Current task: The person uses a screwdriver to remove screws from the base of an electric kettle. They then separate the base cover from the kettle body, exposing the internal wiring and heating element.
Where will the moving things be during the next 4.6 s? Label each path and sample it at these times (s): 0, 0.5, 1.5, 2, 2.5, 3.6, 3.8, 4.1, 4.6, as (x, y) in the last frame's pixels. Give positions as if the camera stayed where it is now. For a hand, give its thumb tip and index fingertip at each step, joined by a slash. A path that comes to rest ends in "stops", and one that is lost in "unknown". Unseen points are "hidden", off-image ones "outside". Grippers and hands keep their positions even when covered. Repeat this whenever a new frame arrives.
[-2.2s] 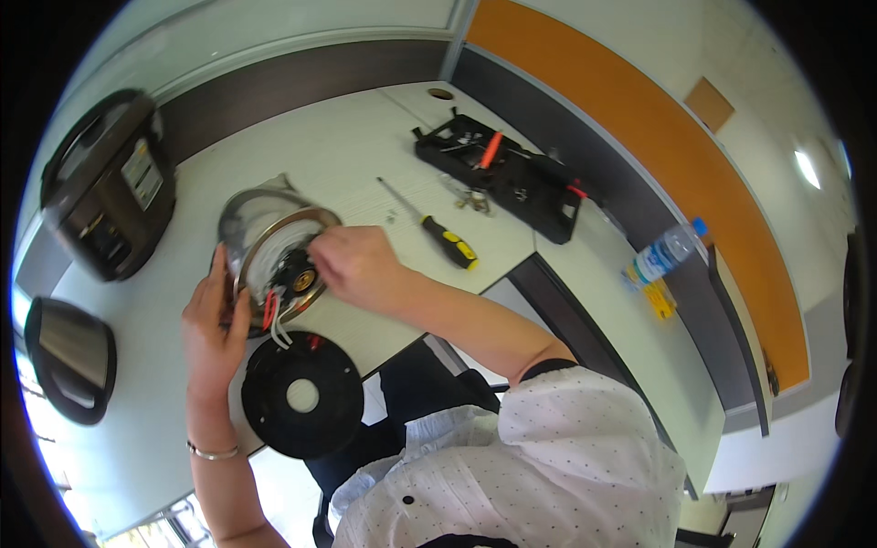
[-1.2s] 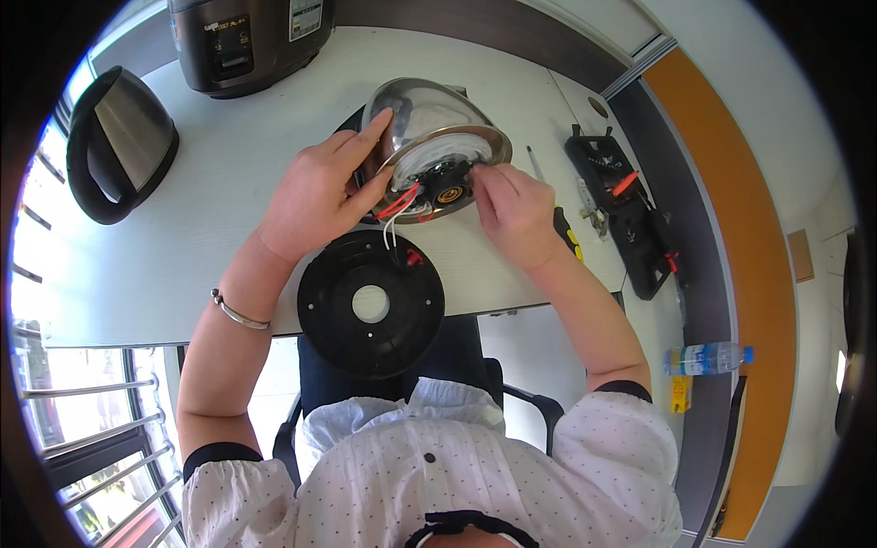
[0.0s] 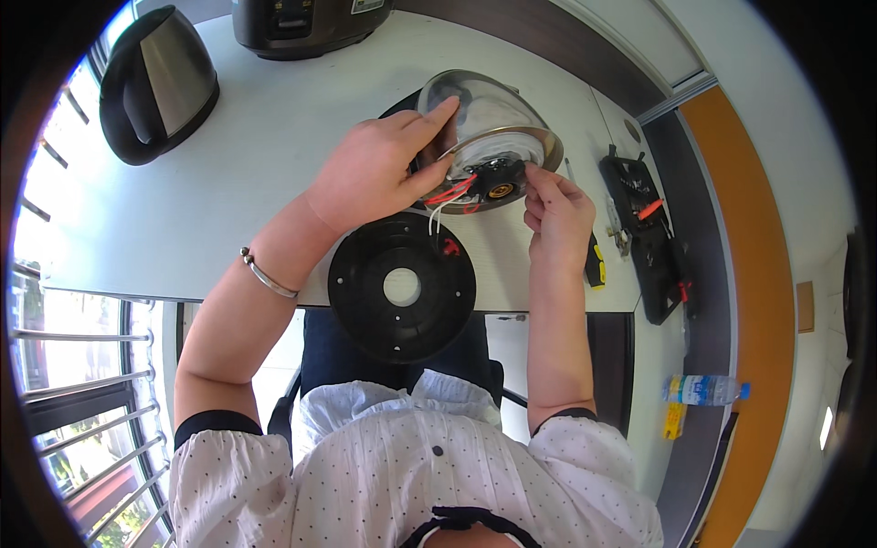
left hand: (440, 157)/(460, 100) (440, 157)/(462, 98) (439, 158)/(453, 105) (428, 155)/(442, 101) (418, 155)/(436, 100) (429, 161)/(446, 103) (429, 161)/(454, 103) (435, 160)/(452, 102) (429, 158)/(446, 102)
right hand: (529, 165)/(530, 175) (528, 162)/(526, 171) (519, 165)/(520, 166) (514, 175)/(522, 173) (514, 182)/(520, 170) stops

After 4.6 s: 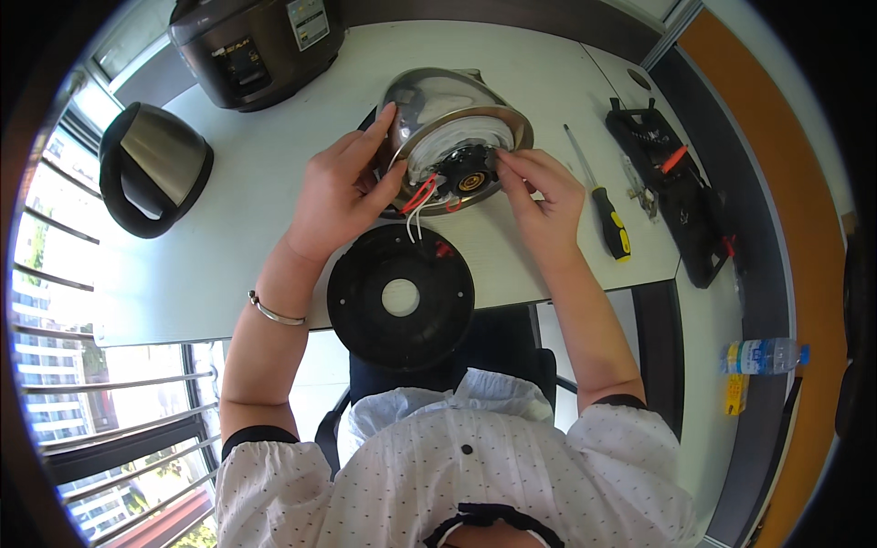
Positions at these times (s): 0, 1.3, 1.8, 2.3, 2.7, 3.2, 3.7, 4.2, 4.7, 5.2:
round black plastic base cover: (400, 297) (400, 297) (400, 297) (400, 297) (400, 297) (400, 297) (400, 297) (400, 297) (394, 276) (356, 238)
left hand: (397, 168)/(394, 110) (379, 169)/(379, 111) (384, 172)/(380, 112) (406, 170)/(399, 111) (410, 163)/(405, 106) (395, 151)/(394, 100) (387, 137)/(389, 92) (406, 204)/(394, 139) (433, 344)/(446, 311) (348, 310)/(367, 298)
right hand: (502, 166)/(500, 153) (499, 156)/(484, 162) (497, 148)/(485, 161) (499, 143)/(501, 159) (499, 145)/(500, 154) (489, 147)/(491, 148) (536, 153)/(551, 123) (499, 142)/(515, 81) (482, 163)/(515, 95) (494, 155)/(523, 95)

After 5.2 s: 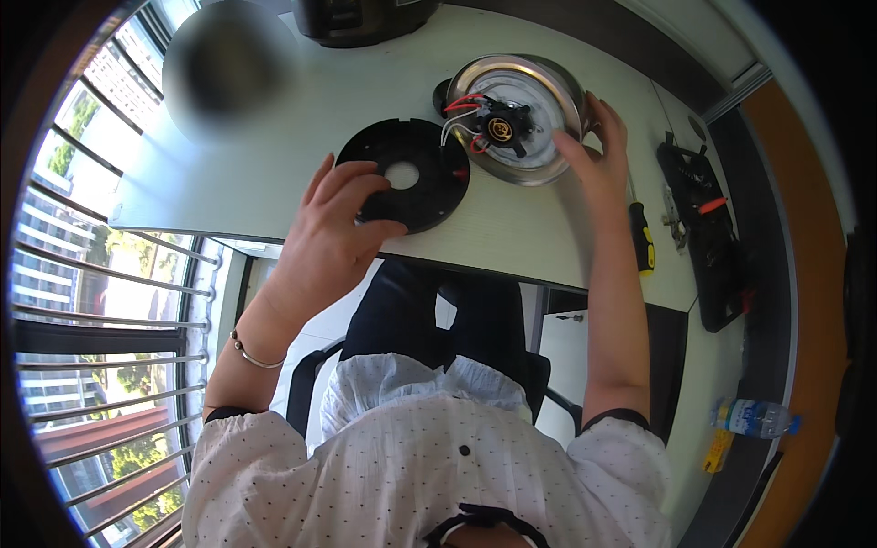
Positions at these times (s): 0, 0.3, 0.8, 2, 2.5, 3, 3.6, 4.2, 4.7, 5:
stainless steel kettle body with exposed wiring: (518, 118) (516, 117) (525, 125) (576, 129) (587, 131) (597, 126) (598, 132) (563, 133) (540, 132) (524, 129)
left hand: (374, 236)/(396, 228) (459, 196)/(460, 173) (510, 204)/(511, 187) (505, 224)/(503, 207) (506, 228)/(503, 208) (500, 237)/(505, 207) (507, 230)/(505, 209) (500, 223)/(500, 206) (496, 216)/(496, 200) (496, 204)/(496, 186)
right hand: (549, 137)/(588, 97) (550, 137)/(590, 97) (567, 138)/(594, 100) (633, 142)/(625, 120) (644, 144)/(635, 124) (646, 140)/(637, 120) (652, 146)/(642, 126) (616, 145)/(614, 116) (590, 143)/(600, 106) (572, 141)/(593, 103)

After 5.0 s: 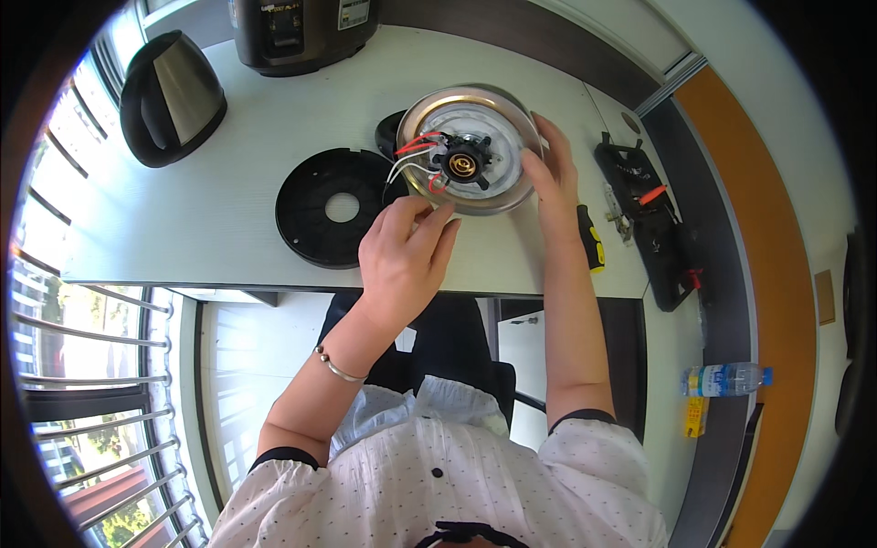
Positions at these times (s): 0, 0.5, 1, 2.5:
left hand: (450, 227)/(449, 209) (492, 217)/(491, 207) (479, 182)/(483, 163) (474, 164)/(478, 159)
right hand: (518, 156)/(534, 116) (504, 154)/(532, 117) (505, 152)/(531, 118) (492, 153)/(526, 120)

